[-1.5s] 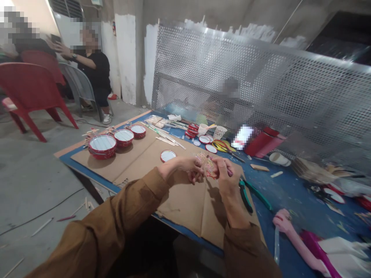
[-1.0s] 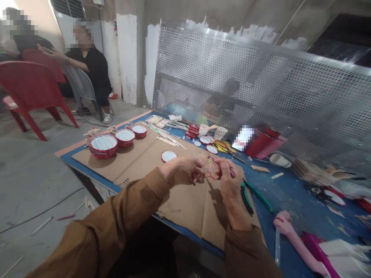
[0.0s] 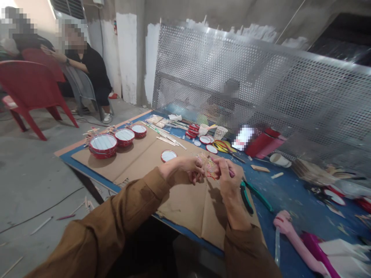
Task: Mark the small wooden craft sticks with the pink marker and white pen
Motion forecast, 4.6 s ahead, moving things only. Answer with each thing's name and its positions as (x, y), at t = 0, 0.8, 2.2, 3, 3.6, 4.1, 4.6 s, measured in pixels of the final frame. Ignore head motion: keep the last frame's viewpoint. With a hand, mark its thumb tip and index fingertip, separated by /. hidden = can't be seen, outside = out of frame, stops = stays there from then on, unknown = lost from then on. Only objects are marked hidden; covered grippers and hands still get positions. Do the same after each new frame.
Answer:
pink marker: (231, 172) (229, 172) (226, 167) (192, 173) (187, 165) (223, 165) (239, 171)
small wooden craft stick: (205, 176) (204, 175) (204, 164) hidden hidden (201, 182) (205, 175)
left hand: (209, 177)/(203, 178) (209, 177)/(203, 179) (207, 169)/(201, 173) unknown
right hand: (220, 157)/(213, 163) (219, 158)/(212, 161) (216, 158)/(216, 156) (181, 166)/(181, 157) (176, 163)/(180, 156) (215, 154)/(210, 147) (226, 154)/(221, 160)

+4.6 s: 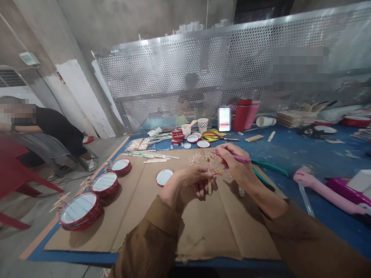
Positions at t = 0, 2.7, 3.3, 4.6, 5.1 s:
pink marker: (238, 158) hidden (302, 189) (233, 167) (230, 167)
pink glue gun: (322, 189) (322, 189) (307, 178) (316, 187) (316, 187)
right hand: (217, 147)/(216, 155) outside (285, 180)/(288, 185) (214, 160)/(216, 164) (214, 161)/(213, 163)

